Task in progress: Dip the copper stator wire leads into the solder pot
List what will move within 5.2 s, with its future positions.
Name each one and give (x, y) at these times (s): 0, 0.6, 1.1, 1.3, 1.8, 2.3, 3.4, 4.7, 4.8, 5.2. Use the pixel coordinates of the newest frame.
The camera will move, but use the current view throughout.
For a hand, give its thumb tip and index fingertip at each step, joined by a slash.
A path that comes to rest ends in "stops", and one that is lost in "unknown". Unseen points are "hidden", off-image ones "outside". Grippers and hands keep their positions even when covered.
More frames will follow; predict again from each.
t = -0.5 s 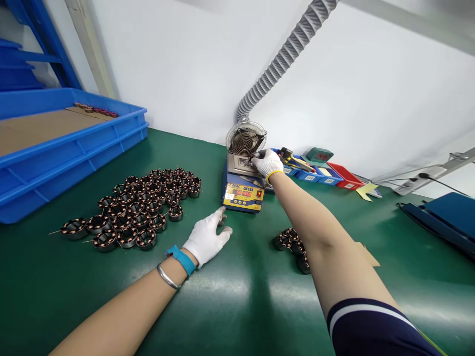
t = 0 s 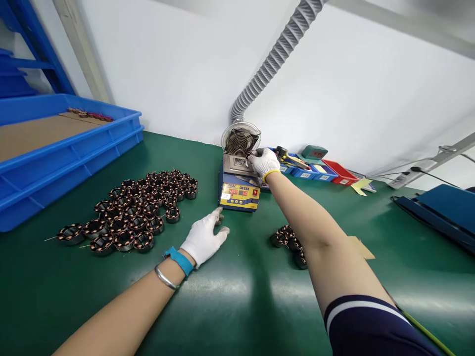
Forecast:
black stator with copper windings: (252, 156) (260, 240) (268, 239) stops
black stator with copper windings: (172, 215) (179, 215) (185, 215) (187, 216) (212, 232) (216, 247) (227, 235) hidden hidden hidden
left hand: (225, 228)/(222, 208) (216, 217)/(206, 201) (197, 219)/(187, 222) (196, 220)/(189, 214) (214, 238)/(215, 219) (222, 258)/(222, 243) (218, 220)/(213, 231) (230, 235)/(228, 225) stops
right hand: (250, 156)/(253, 153) (261, 243)/(260, 237) (211, 266)/(209, 245) (224, 255)/(222, 238) (230, 240)/(224, 221) (234, 239)/(227, 230) (227, 238)/(228, 221) (246, 155)/(247, 147) (242, 156)/(244, 150) (243, 154)/(244, 150)

